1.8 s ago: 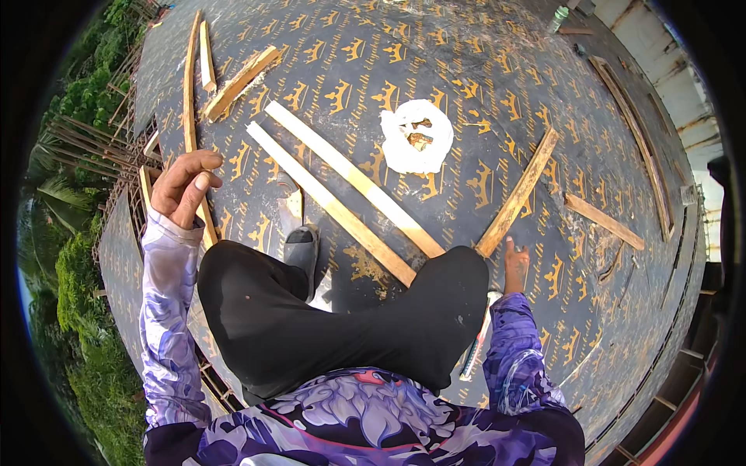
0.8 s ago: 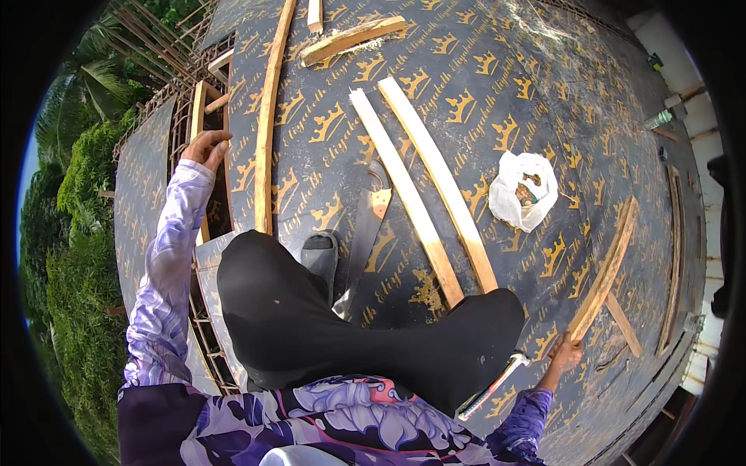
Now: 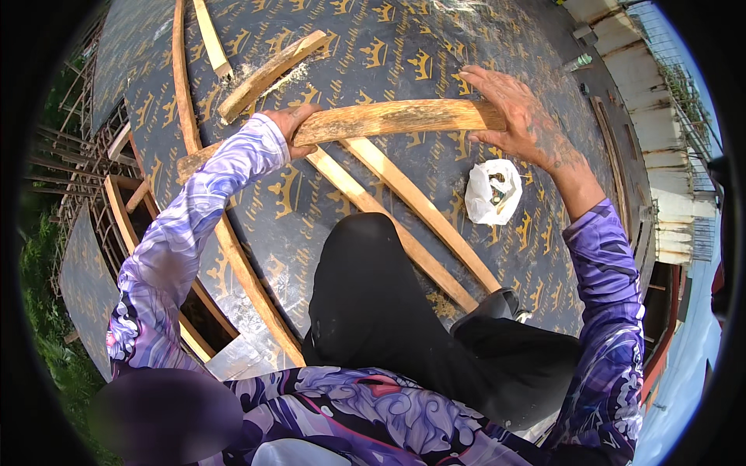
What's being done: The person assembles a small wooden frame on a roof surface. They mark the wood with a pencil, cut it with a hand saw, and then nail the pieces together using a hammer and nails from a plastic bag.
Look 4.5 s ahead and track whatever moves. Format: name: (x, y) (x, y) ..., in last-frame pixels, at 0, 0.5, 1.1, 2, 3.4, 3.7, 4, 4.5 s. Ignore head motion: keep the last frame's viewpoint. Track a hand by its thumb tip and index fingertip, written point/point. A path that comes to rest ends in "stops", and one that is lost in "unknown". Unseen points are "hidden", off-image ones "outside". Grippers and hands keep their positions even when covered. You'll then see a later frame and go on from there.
short weathered wooden batten: (344, 122) (238, 208) (249, 206) (261, 202) (255, 203) stops
yellow pencil: hidden hidden (503, 44) (352, 153) (339, 155) (339, 155) (340, 156) (360, 146)
left hand: (305, 152)/(313, 112) (234, 234)/(222, 211) (242, 236)/(231, 214) (249, 243)/(237, 220) (249, 235)/(240, 213) stops
right hand: (484, 122)/(477, 82) (691, 238)/(715, 197) (480, 38)/(487, 33) (335, 154)/(332, 148) (323, 157)/(320, 151) (323, 157)/(320, 151) (325, 156)/(320, 150) (345, 151)/(337, 145)

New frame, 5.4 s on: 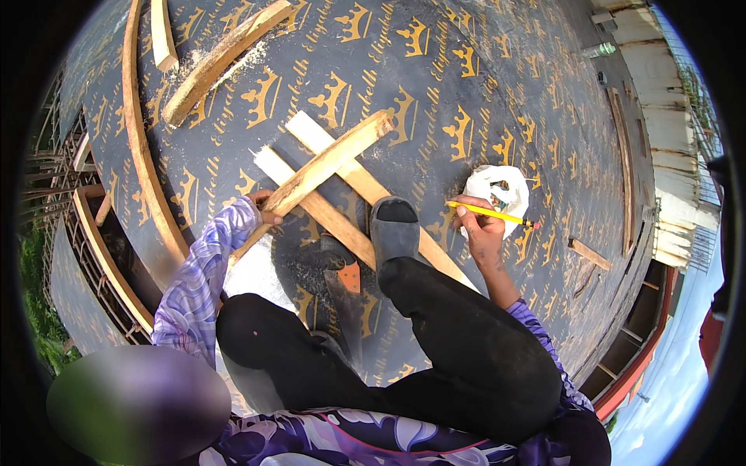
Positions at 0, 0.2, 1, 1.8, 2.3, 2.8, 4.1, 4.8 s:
yellow pencil: (493, 213) (516, 213) (629, 433) hidden hidden hidden hidden hidden
hand saw with orange handle: (347, 299) (347, 299) (347, 299) (347, 299) (347, 299) (347, 299) (352, 310) (594, 211)
left hand: (279, 221)/(278, 198) (279, 217)/(275, 192) (286, 211)/(279, 176) (287, 209)/(282, 179) (286, 206)/(280, 176) (287, 207)/(282, 178) (292, 209)/(287, 178) (287, 201)/(280, 174)
right hand: (461, 209)/(459, 200) (485, 204)/(486, 194) unknown

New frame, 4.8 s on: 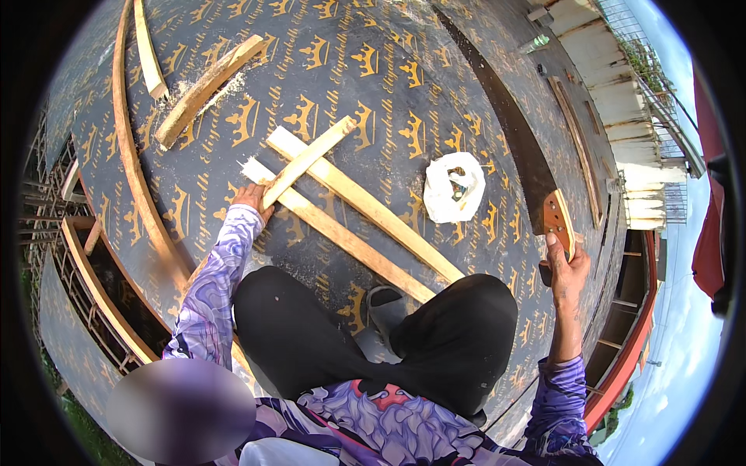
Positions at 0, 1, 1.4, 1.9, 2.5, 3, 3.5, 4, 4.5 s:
short weathered wooden batten: (274, 191) (298, 187) (290, 176) (292, 171) (289, 172) (301, 164) (288, 168) (270, 196) (273, 189)
hand saw with orange handle: (523, 146) (468, 143) (434, 130) (392, 161) (387, 160) (396, 139) (396, 155) (376, 167) (372, 175)
left hand: (269, 207)/(261, 185) (290, 200)/(286, 179) (291, 192)/(280, 173) (287, 188)/(276, 171) (290, 188)/(271, 174) (325, 168)/(300, 148) (301, 176)/(295, 150) (296, 191)/(290, 166) (278, 202)/(274, 175)
right hand: (545, 235)/(545, 234) (491, 216)/(487, 218) (466, 210)/(464, 210) (410, 206)/(416, 210) (405, 201)/(414, 183) (417, 195)/(421, 181) (411, 197)/(414, 181) (399, 211)/(403, 194) (391, 210)/(394, 194)

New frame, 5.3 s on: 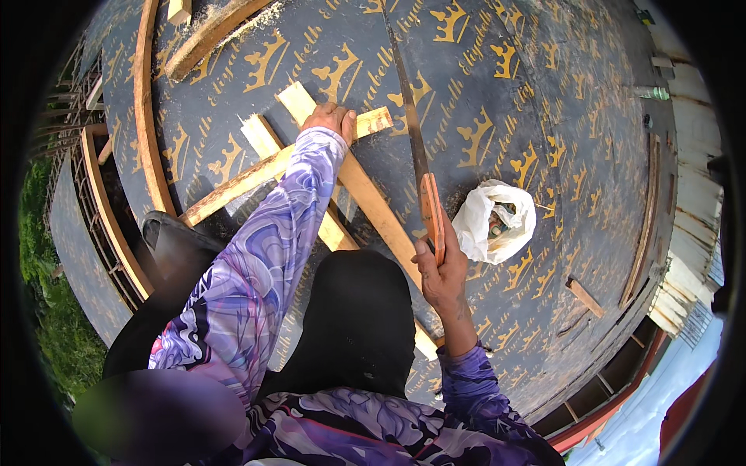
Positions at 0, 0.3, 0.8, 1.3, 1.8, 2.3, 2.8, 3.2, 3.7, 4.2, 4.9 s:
hand saw with orange handle: (416, 134) (380, 152) (375, 162) (373, 154) (377, 162) (391, 195) (400, 176) (372, 151) (368, 137) stops
right hand: (417, 244)/(437, 210) (390, 223)/(404, 195) (390, 229)/(401, 203) (392, 229)/(402, 202) (400, 243)/(410, 216) (414, 277)/(422, 251) (420, 262)/(432, 234) (393, 220)/(403, 194) (394, 207)/(402, 183) (398, 204)/(404, 184) (396, 214)/(402, 192)

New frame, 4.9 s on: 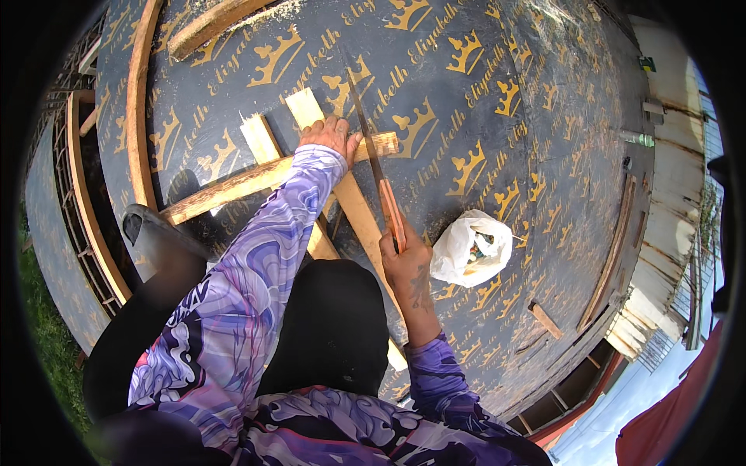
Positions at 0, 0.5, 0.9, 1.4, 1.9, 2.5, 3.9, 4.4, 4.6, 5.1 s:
short weathered wooden batten: (280, 171) (279, 172) (279, 173) (277, 173) (269, 175) (260, 180) (275, 172) (278, 178) stops
hand saw with orange handle: (374, 160) (380, 171) (369, 125) (369, 127) (370, 136) (364, 188) (367, 153) (384, 217) (391, 269) (385, 237)
left hand: (352, 139)/(337, 131) (351, 137)/(337, 132) (359, 137)/(345, 131) (357, 139)/(344, 132) (355, 137)/(342, 130) (342, 142)/(329, 136) (349, 134)/(338, 130) (351, 142)/(342, 140) (347, 146)/(339, 145) (346, 147)/(338, 146)
right hand: (389, 239)/(396, 218) (393, 254)/(401, 234) (383, 200)/(391, 181) (385, 215)/(391, 197) (384, 213)/(388, 193) (384, 262)/(390, 244) (382, 223)/(389, 207) (394, 308)/(404, 293) (407, 342)/(415, 321) (400, 311)/(408, 295)

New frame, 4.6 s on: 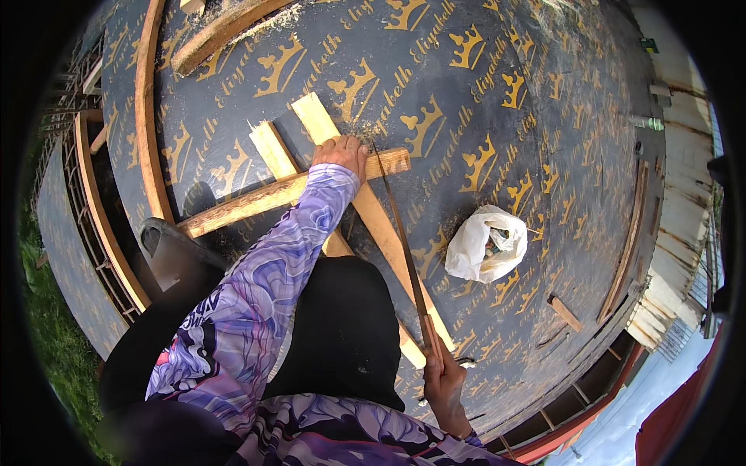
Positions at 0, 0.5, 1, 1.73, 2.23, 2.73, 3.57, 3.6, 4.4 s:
hand saw with orange handle: (411, 268) (405, 237) (388, 170) (377, 149) (382, 156) (396, 211) (414, 279) (416, 282) (400, 222)
left hand: (365, 149)/(357, 147) (364, 149)/(356, 149) (367, 140)/(357, 139) (357, 136)/(347, 136) (361, 138)/(353, 136) stops
right hand: (428, 340)/(436, 319) (421, 310)/(429, 293) (403, 237)/(412, 222) (392, 211)/(401, 199) (397, 220)/(405, 204) (410, 282)/(420, 263) (424, 323)/(429, 306) (430, 337)/(435, 318) (418, 301)/(426, 284)

